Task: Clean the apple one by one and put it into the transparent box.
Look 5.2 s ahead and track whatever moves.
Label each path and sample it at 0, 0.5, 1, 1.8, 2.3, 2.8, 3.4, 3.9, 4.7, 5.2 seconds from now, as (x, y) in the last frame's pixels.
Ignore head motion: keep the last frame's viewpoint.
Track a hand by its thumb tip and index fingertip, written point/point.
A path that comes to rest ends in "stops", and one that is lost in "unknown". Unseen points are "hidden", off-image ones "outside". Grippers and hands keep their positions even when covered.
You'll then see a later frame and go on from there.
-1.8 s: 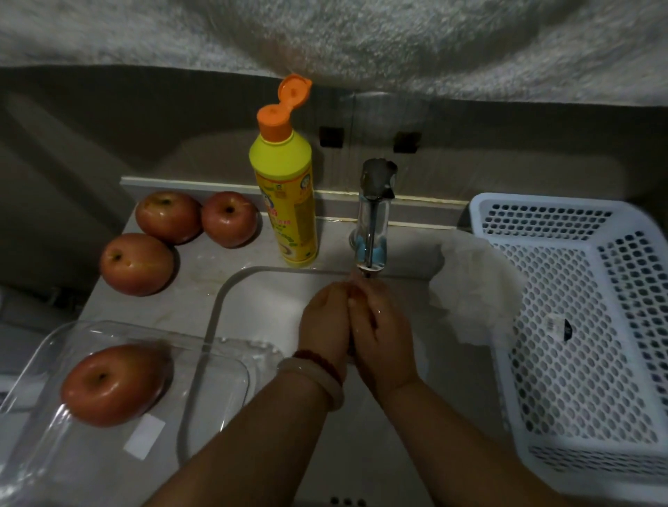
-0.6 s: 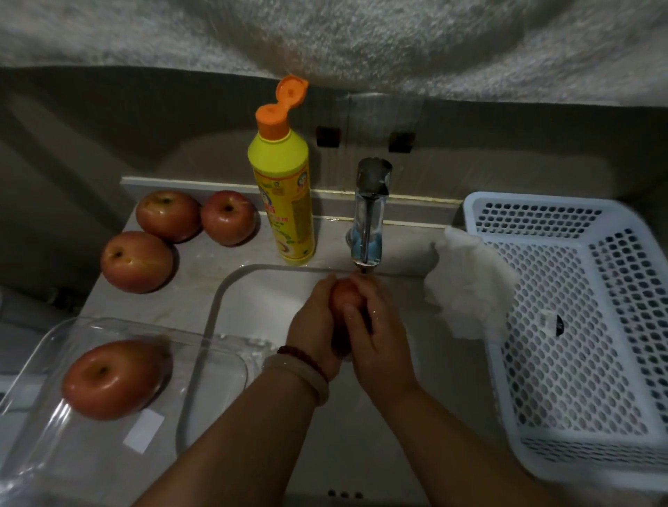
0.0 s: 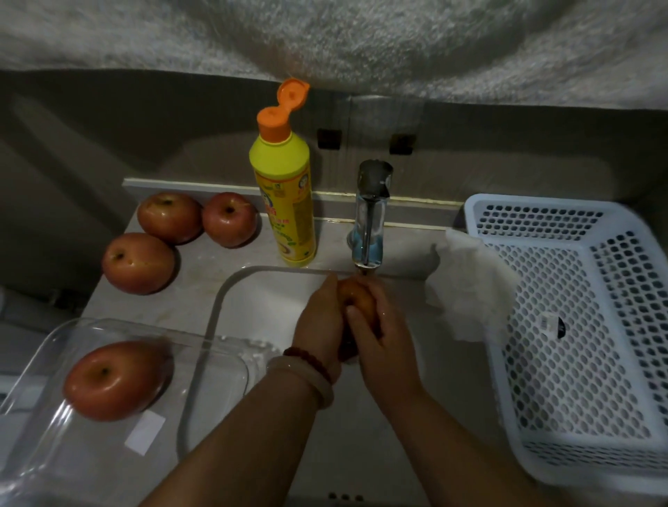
red apple: (353, 306) (353, 310) (335, 312) (325, 332) (320, 335) (303, 319) (290, 332) (304, 359) (293, 373) (335, 350)
white paper tissue: (473, 285) (473, 285) (473, 285) (469, 272) (468, 276) (394, 280) (328, 315) (329, 354) (322, 366) (413, 365)
left hand: (336, 274)/(363, 286) (356, 292)/(347, 276) (343, 298)/(328, 274) (334, 325)/(312, 284) (330, 324)/(308, 284) (312, 315)/(287, 261) (299, 344)/(290, 270) (273, 291)/(323, 286) (280, 264)/(342, 250) (345, 326)/(358, 248)
right hand: (346, 307)/(350, 275) (381, 276)/(368, 269) (375, 233)/(372, 184) (441, 284)/(471, 232) (484, 294)/(484, 234) (404, 292)/(397, 255) (290, 297)/(296, 258) (338, 276)/(317, 252) (296, 347)/(299, 289) (379, 317)/(392, 243)

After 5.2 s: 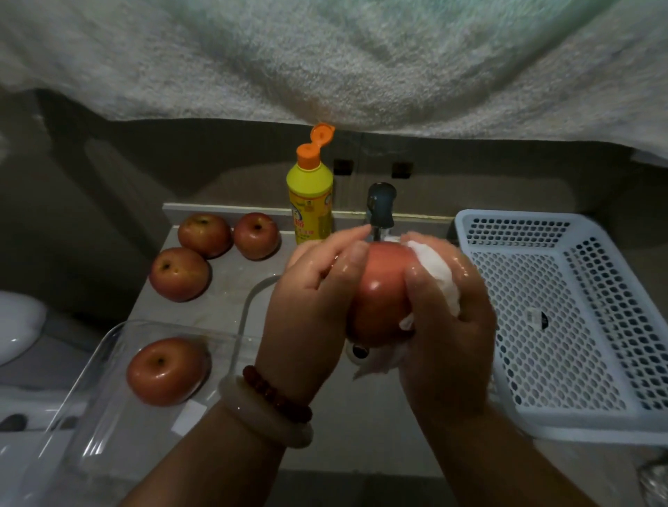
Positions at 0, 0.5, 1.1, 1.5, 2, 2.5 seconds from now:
red apple: (378, 294) (366, 300) (354, 291) (365, 282) (354, 286) (367, 289)
white paper tissue: (430, 282) (399, 274) (394, 263) (386, 265) (375, 268) (400, 264)
left hand: (387, 270)/(387, 233) (381, 268)/(371, 213) (378, 262)/(332, 207) (421, 313)/(373, 219) (405, 278)/(355, 209) (417, 303)/(356, 206)
right hand: (406, 266)/(410, 226) (387, 244)/(364, 238) (380, 241)/(361, 232) unknown

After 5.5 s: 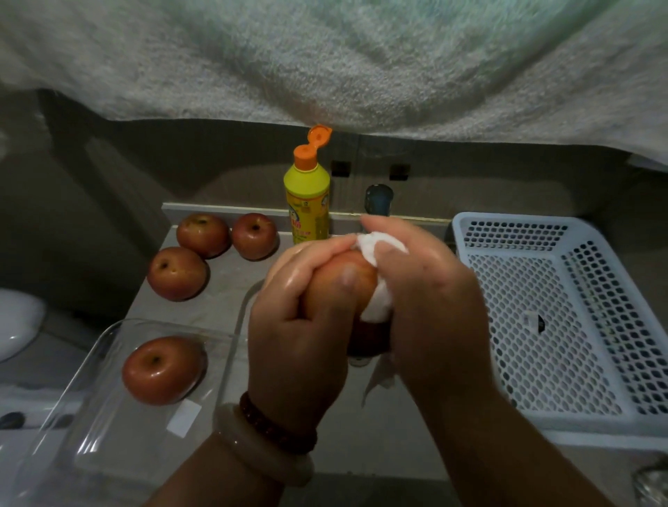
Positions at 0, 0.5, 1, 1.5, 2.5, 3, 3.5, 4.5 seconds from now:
red apple: hidden hidden (361, 315) (361, 321) (360, 310) (356, 310) (340, 314) (232, 374)
white paper tissue: hidden hidden (453, 284) (462, 264) (458, 265) (459, 258) (477, 264) (514, 278)

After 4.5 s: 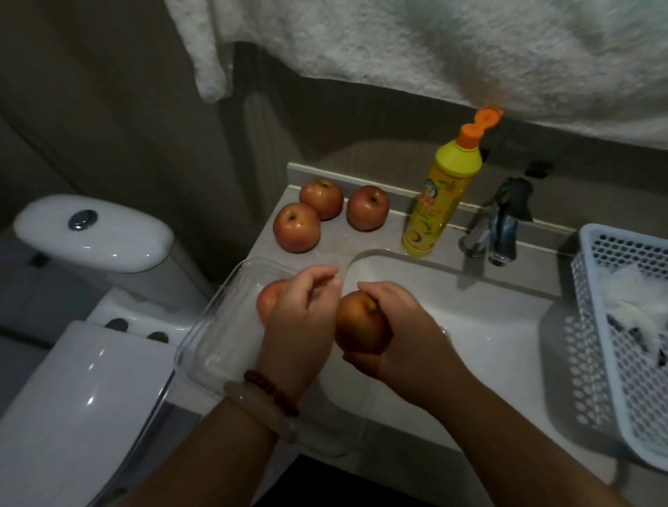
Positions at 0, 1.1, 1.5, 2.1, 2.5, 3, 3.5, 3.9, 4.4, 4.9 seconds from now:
red apple: (362, 323) (348, 333) stops
red apple: (296, 227) (303, 226) (375, 245) (463, 293) (470, 296) (475, 294) (480, 300) (475, 289) (469, 297) (467, 292)
chrome faucet handle: (515, 199) (515, 199) (515, 199) (519, 193) (519, 190) (520, 189) (526, 190) stops
left hand: (336, 278)/(344, 268) (318, 244)/(315, 205) (395, 261)/(387, 205) (483, 268)/(487, 279) (476, 269)/(483, 277) (476, 265)/(491, 272) (491, 270)/(506, 283) (480, 257)/(494, 272) (481, 267)/(484, 274) (474, 255)/(492, 268)
right hand: (339, 359)/(350, 287) (337, 314)/(367, 260) (437, 272)/(445, 258) (511, 221)/(508, 188) (521, 212)/(510, 193) (522, 208)/(514, 189) (499, 280)/(483, 283) (479, 277)/(490, 254) (488, 278)/(478, 269) (476, 277)/(466, 261)

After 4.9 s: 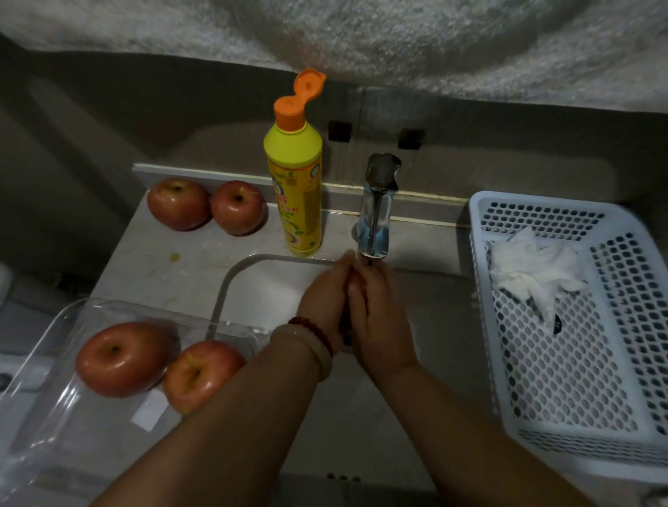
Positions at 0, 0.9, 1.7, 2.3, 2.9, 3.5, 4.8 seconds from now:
red apple: (356, 293) (353, 295) (355, 291) (361, 296) (329, 306) (267, 292) (224, 300)
yellow dish soap bottle with orange cap: (296, 182) (296, 182) (296, 182) (296, 182) (296, 182) (296, 182) (422, 259)
left hand: (351, 252)/(374, 263) (354, 267)/(370, 274) (353, 260)/(355, 257) (367, 268)/(372, 267) (339, 266)/(330, 257) (239, 240)/(258, 249) (199, 249)/(234, 275)
right hand: (350, 282)/(346, 260) (362, 269)/(354, 272) (370, 274)/(361, 263) (374, 265)/(356, 272) (379, 213)/(399, 157) (248, 176)/(326, 112) (337, 293)/(312, 203)

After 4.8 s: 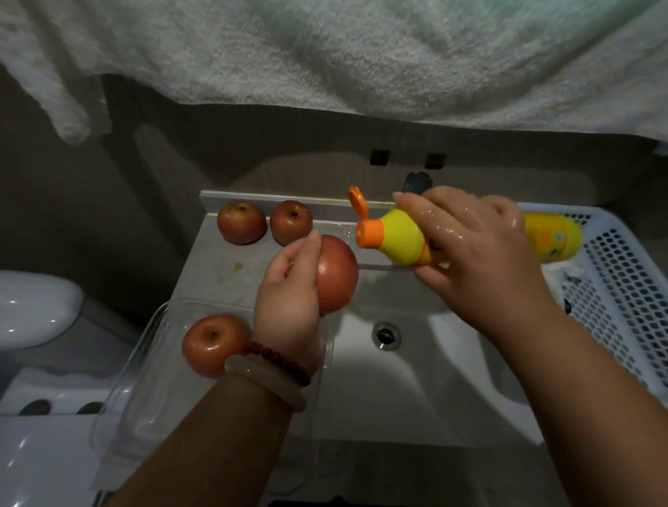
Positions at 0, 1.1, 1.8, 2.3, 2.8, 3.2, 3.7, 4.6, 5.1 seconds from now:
red apple: (326, 274) (321, 276) (316, 270) (313, 266) (329, 260) (392, 262) (442, 256) (434, 248) (429, 255)
yellow dish soap bottle with orange cap: (470, 236) (474, 217) (435, 235) (356, 193) stops
left hand: (317, 232)/(326, 259) (311, 229)/(310, 233) (297, 226)/(305, 237) (300, 238)/(308, 267) (314, 219)/(322, 232) (373, 229)/(390, 234) (411, 221)/(434, 215) (410, 201)/(433, 206) (416, 215)/(420, 217)
right hand: (413, 262)/(402, 194) (409, 249)/(376, 211) (405, 224)/(424, 161) (342, 184)/(366, 145) (345, 173)/(386, 144) (369, 253)/(389, 214) (421, 251)/(442, 202) (424, 241)/(431, 193) (425, 229)/(420, 211)

